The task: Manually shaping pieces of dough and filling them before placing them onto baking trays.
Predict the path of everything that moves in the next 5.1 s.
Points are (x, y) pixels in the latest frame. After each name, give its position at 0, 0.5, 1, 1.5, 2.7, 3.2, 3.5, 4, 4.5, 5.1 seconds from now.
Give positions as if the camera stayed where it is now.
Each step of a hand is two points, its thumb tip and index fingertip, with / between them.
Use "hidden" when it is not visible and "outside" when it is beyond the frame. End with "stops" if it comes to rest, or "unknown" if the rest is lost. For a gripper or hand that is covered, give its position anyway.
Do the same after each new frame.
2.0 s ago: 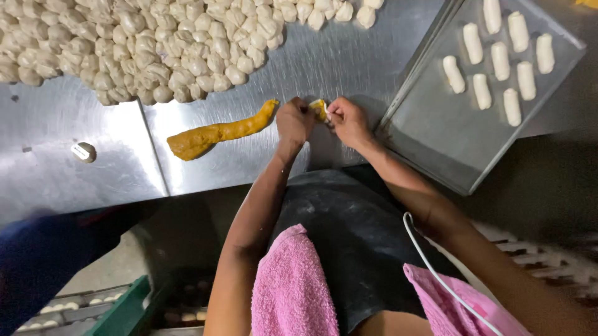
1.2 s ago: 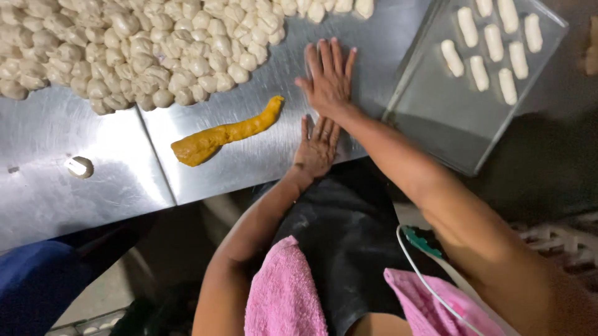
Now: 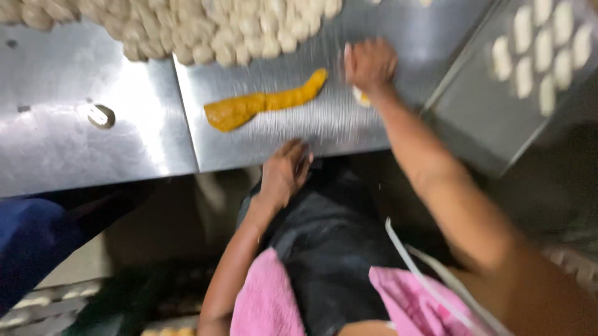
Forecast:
yellow filling rope: (266, 102) (266, 102) (266, 102) (266, 102) (266, 102) (266, 102) (266, 102) (266, 102) (266, 102) (232, 97)
white dough piece: (362, 96) (353, 95) (350, 90) hidden (343, 113) (460, 105) (466, 93) (473, 79) stops
white dough piece: hidden hidden hidden hidden hidden hidden hidden hidden (308, 63) (244, 154)
left hand: (308, 157)/(304, 147) (296, 159)/(295, 147) (300, 153)/(300, 145) (291, 154)/(291, 146) (316, 141)/(314, 131) (362, 129)/(357, 120) (364, 127)/(359, 118) (326, 8)/outside (316, 65)/(300, 51) (242, 156)/(237, 148)
right hand: (344, 51)/(352, 60) (342, 45)/(353, 62) (339, 52)/(349, 64) (328, 50)/(339, 61) (343, 122)/(352, 101) (477, 110)/(469, 97) (472, 103)/(482, 92) (496, 108)/(515, 97) (361, 84)/(361, 69) (289, 90)/(290, 90)

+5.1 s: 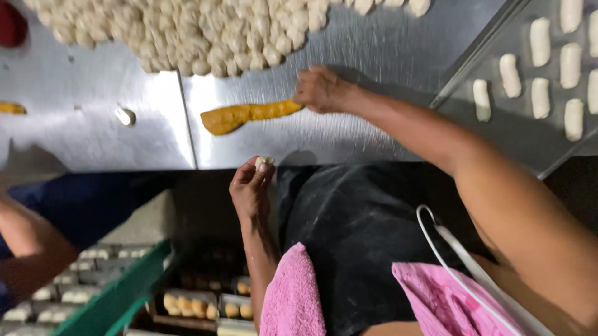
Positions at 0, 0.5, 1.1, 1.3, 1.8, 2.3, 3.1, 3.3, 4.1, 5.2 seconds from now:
yellow filling rope: (254, 112) (222, 124) (276, 98) stops
white dough piece: (263, 163) (265, 103) (343, 89) (381, 99) (384, 85) (387, 75) hidden hidden (387, 86) (383, 88)
small yellow filling piece: hidden (300, 104) (352, 90) (383, 96) (381, 85) (386, 72) hidden hidden (389, 90) hidden
left hand: (261, 165)/(258, 158) (266, 100)/(266, 98) (346, 100)/(350, 81) (377, 103)/(382, 96) (376, 85)/(370, 88) (375, 109)/(384, 85) (376, 137)/(379, 115) (372, 135)/(374, 113) (334, 131)/(334, 110) (333, 125)/(334, 114)
right hand: (307, 103)/(307, 103) (313, 108)/(311, 102) (356, 99)/(357, 82) (386, 106)/(379, 85) (392, 92)/(391, 87) (396, 67)/(397, 64) (359, 55)/(370, 22) (362, 60)/(375, 54) (369, 44)/(383, 60) (374, 48)/(384, 59)

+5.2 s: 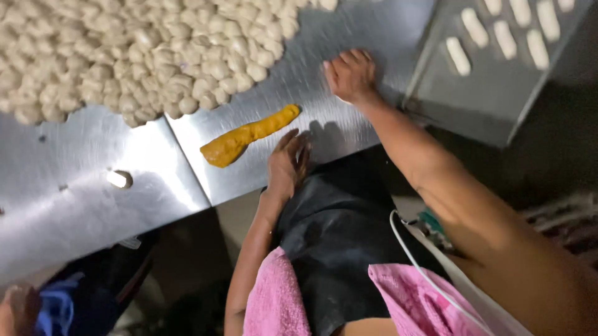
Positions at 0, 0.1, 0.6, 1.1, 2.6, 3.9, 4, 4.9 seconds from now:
white dough piece: (344, 100) hidden hidden hidden (462, 86) (470, 67) stops
white dough piece: hidden hidden hidden hidden (282, 92) (242, 132) (263, 120) (385, 79)
small yellow filling piece: hidden hidden hidden hidden hidden (324, 93) (329, 88) (382, 75)
left hand: (306, 147)/(304, 136) (308, 145)/(306, 134) (323, 153)/(321, 143) (314, 158)/(311, 150) (286, 93)/(278, 82) (240, 138)/(234, 126) (261, 120)/(258, 110) (379, 77)/(376, 70)
right hand: (326, 64)/(338, 71) (319, 64)/(334, 71) (337, 131)/(353, 95) (330, 72)/(353, 37) (463, 98)/(477, 85) (322, 92)/(323, 86) (335, 91)/(331, 81) (393, 82)/(388, 69)

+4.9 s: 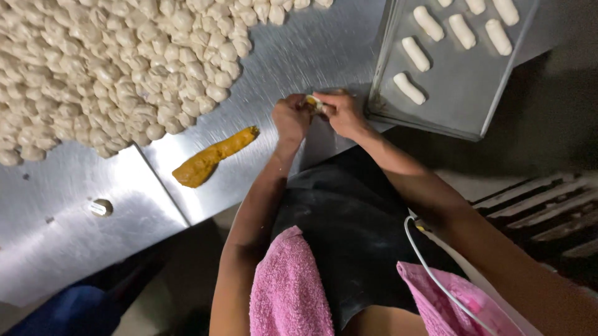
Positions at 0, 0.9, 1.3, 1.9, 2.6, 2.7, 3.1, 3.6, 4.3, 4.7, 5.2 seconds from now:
white dough piece: (314, 104) (305, 101) (272, 103) (272, 113) (274, 103) (271, 103) (272, 100) (263, 97) (269, 120) (272, 133) (261, 102)
small yellow filling piece: (311, 100) (308, 102) (289, 96) (292, 99) (296, 104) (293, 105) (298, 101) hidden hidden hidden hidden
left hand: (307, 103)/(304, 97) (298, 121)/(295, 108) (304, 136)/(304, 113) (308, 146)/(306, 124) (278, 168)/(272, 154) (275, 166)/(269, 152) (264, 173)/(260, 159) (260, 171)/(258, 161) (253, 170)/(253, 161) (256, 171)/(255, 160) (250, 167)/(249, 157)
right hand: (323, 105)/(316, 93) (322, 100)/(317, 92) (284, 75)/(288, 70) (251, 81)/(257, 43) (263, 64)/(279, 70) (259, 68)/(274, 72) (266, 59)/(282, 65) (267, 57)/(280, 63) (272, 80)/(293, 90) (292, 156)/(304, 121) (267, 103)/(281, 62)

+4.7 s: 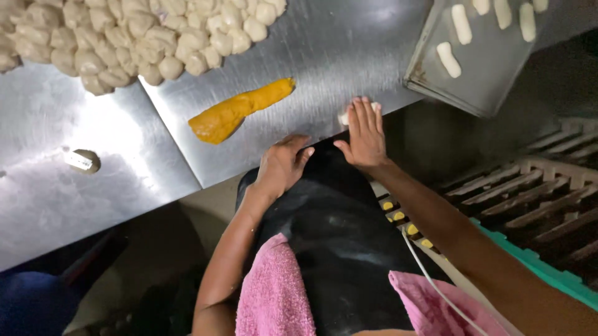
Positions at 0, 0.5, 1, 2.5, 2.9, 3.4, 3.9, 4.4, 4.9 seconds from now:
yellow filling rope: (241, 105) (241, 105) (241, 105) (238, 108) (281, 117) (279, 93) (282, 94) (292, 56) (285, 109)
white dough piece: (360, 113) (337, 78) (459, 90) (485, 58) stops
left hand: (310, 152)/(308, 140) (305, 146)/(303, 135) (365, 118)/(360, 109) (234, 127)/(213, 103) (261, 130)/(265, 115) (281, 77)/(244, 52) (291, 124)/(264, 91) (287, 33)/(265, 2) (317, 133)/(299, 100)
right hand: (334, 139)/(352, 103) (316, 78)/(339, 35) (468, 87)/(449, 78) (256, 126)/(243, 82) (303, 115)/(293, 106) (286, 100)/(268, 71) (300, 125)/(299, 77) (283, 18)/outside (335, 132)/(324, 102)

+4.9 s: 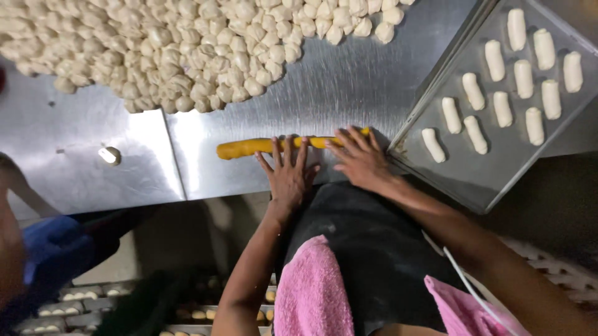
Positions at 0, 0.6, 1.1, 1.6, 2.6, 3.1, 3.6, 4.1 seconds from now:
yellow filling rope: (295, 143) (286, 110) (282, 105) (278, 111) (307, 103) stops
white dough piece: hidden hidden (174, 122) (264, 186) (401, 127) (388, 126) (383, 123) hidden
small yellow filling piece: hidden hidden hidden (362, 92) hidden hidden (385, 127) hidden
left hand: (318, 168)/(305, 137) (214, 57)/(217, 45) (180, 131)/(168, 111) (262, 187)/(257, 181) (392, 127)/(398, 121) (382, 130)/(379, 128) (361, 150)/(368, 133) (359, 166)/(364, 153)
right hand: (336, 170)/(329, 142) (349, 100)/(352, 85) (339, 95)/(342, 81) (360, 94)/(359, 89) (403, 130)/(402, 120) (395, 131)/(394, 127) (372, 82)/(395, 55) (361, 100)/(376, 73)

